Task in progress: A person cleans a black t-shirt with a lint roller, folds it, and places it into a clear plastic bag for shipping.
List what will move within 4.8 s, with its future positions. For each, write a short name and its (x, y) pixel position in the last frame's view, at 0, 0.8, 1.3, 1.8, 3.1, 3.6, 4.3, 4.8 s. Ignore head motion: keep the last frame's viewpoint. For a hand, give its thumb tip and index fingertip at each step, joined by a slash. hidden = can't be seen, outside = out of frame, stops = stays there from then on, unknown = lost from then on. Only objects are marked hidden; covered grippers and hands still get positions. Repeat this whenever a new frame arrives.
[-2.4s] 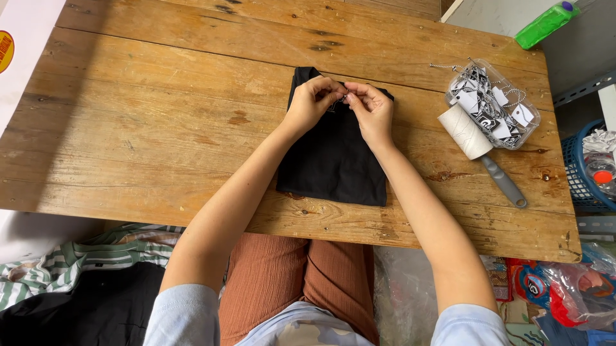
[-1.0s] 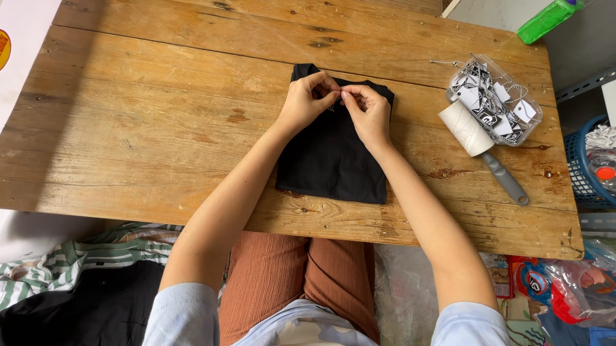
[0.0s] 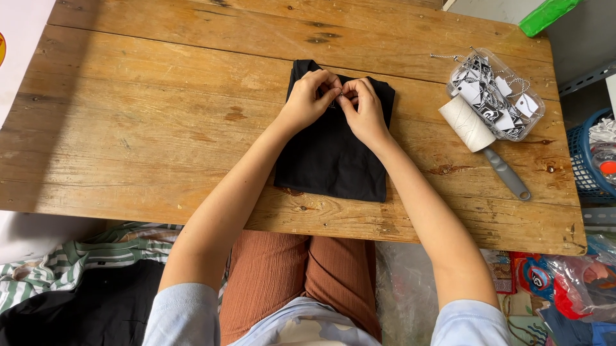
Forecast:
clear plastic bag: hidden hidden hidden (444, 275) (441, 277) (434, 288) (443, 287) (440, 285)
black and white hang tag with string: (335, 100) (333, 97) (317, 90) stops
left hand: (339, 92)/(337, 90) (330, 86)/(331, 82) (325, 108)/(334, 81) unknown
right hand: (341, 97)/(342, 93) (348, 88)/(349, 87) (440, 81)/(463, 61) (421, 287)/(453, 279) outside/(496, 336) (454, 328)/(466, 323) (404, 323)/(425, 311) (405, 306)/(420, 291)

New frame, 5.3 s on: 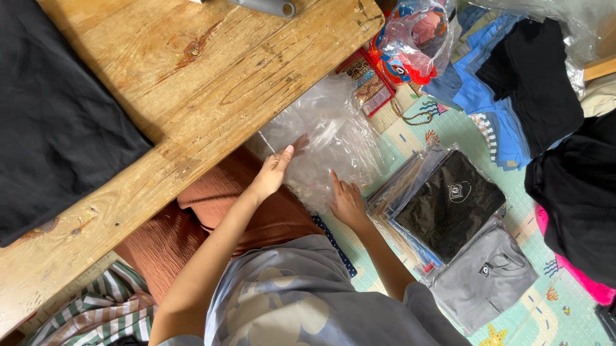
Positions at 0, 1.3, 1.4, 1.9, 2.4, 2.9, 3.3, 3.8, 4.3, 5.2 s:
folded black t-shirt: (50, 123) (50, 123) (50, 123) (50, 123) (50, 123) (50, 123) (49, 115) (69, 121) (36, 153) (23, 177)
clear plastic bag: (322, 144) outside outside outside outside outside outside outside outside outside
left hand: (297, 142)/(310, 150) outside outside (4, 321)/outside outside outside outside outside outside outside
right hand: (332, 199)/(333, 170) (279, 180)/(278, 168) (235, 171)/(223, 158) (77, 197)/(40, 193) (56, 213)/outside outside (18, 167)/outside (16, 157)/outside outside outside

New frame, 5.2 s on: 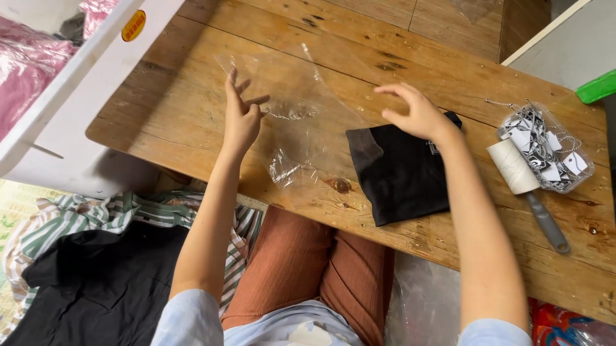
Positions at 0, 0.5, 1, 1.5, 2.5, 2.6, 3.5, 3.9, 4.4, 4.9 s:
folded black t-shirt: (404, 173) (420, 180) (425, 195) (410, 200) (411, 202) (415, 200) (417, 201) (412, 195) (412, 193) (407, 193)
clear plastic bag: (296, 113) (308, 109) (289, 94) (285, 87) (309, 104) (300, 110) (304, 126) (311, 120) (318, 119) (318, 118)
left hand: (253, 111)/(231, 69) (346, 188)/(339, 150) (335, 176)/(327, 151) (331, 160)/(330, 157) (340, 158)/(344, 158) (344, 160)/(347, 162) (351, 161)/(353, 168) (357, 164)/(359, 172) (354, 164)/(358, 173) (359, 170)/(366, 168)
right hand: (383, 115)/(377, 92) (422, 141)/(428, 136) (415, 203)/(425, 166) (385, 243)/(400, 180) (398, 202)/(384, 184) (400, 197)/(386, 180) (392, 188)/(385, 178) (387, 190)/(386, 176) (390, 188)/(393, 178) (393, 171)/(403, 153)

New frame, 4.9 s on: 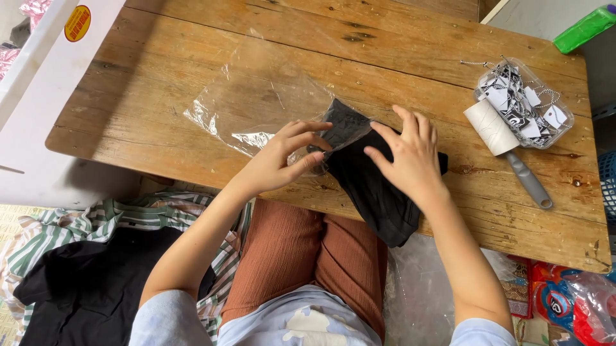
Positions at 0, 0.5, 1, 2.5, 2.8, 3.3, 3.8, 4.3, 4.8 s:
folded black t-shirt: (380, 171) (378, 169) (375, 171) (356, 170) (352, 169) (333, 161) (333, 170) (331, 172) (330, 164)
clear plastic bag: (274, 104) (273, 108) (273, 112) (295, 116) (301, 116) (325, 91) (330, 97) (331, 103) (333, 87)
left hand: (321, 155)/(329, 153) (326, 179)/(323, 163) (305, 180)/(304, 182) (297, 174)/(296, 167) (304, 177)/(274, 142) (288, 124)/(279, 86) (322, 140)/(304, 105) (292, 151)/(293, 140) (293, 150)/(289, 138)
right hand: (364, 149)/(373, 129) (327, 178)/(321, 145) (319, 184)/(313, 141) (306, 173)/(295, 139) (362, 137)/(373, 90) (369, 135)/(374, 136) (366, 143)/(369, 148) (375, 156)/(377, 154) (348, 59)/(354, 31)

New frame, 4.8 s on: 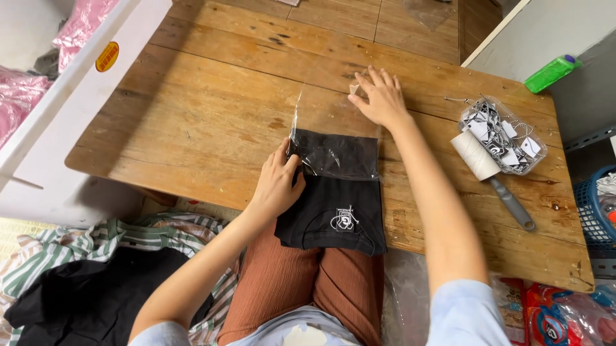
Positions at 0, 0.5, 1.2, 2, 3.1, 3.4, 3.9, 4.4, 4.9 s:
folded black t-shirt: (333, 190) (333, 193) (338, 199) (341, 193) (337, 195) (335, 204) (335, 216) (336, 226) (426, 126)
clear plastic bag: (337, 123) (336, 126) (334, 126) (345, 134) (346, 138) (346, 145) (345, 161) (353, 169) (394, 177)
left hand: (300, 176)/(297, 165) (300, 159)/(285, 139) (302, 184)/(294, 139) (311, 174)/(310, 138) (293, 187)/(305, 173) (281, 197)/(306, 183) (286, 208)/(305, 200) (290, 211)/(310, 202) (351, 122)/(349, 120)
right hand: (350, 100)/(355, 78) (374, 190)/(380, 155) (370, 176)/(380, 164) (372, 176)/(378, 168) (390, 215)/(379, 207) (385, 260)/(370, 212) (385, 243)/(364, 225) (383, 235)/(364, 232) (474, 139)/(469, 123)

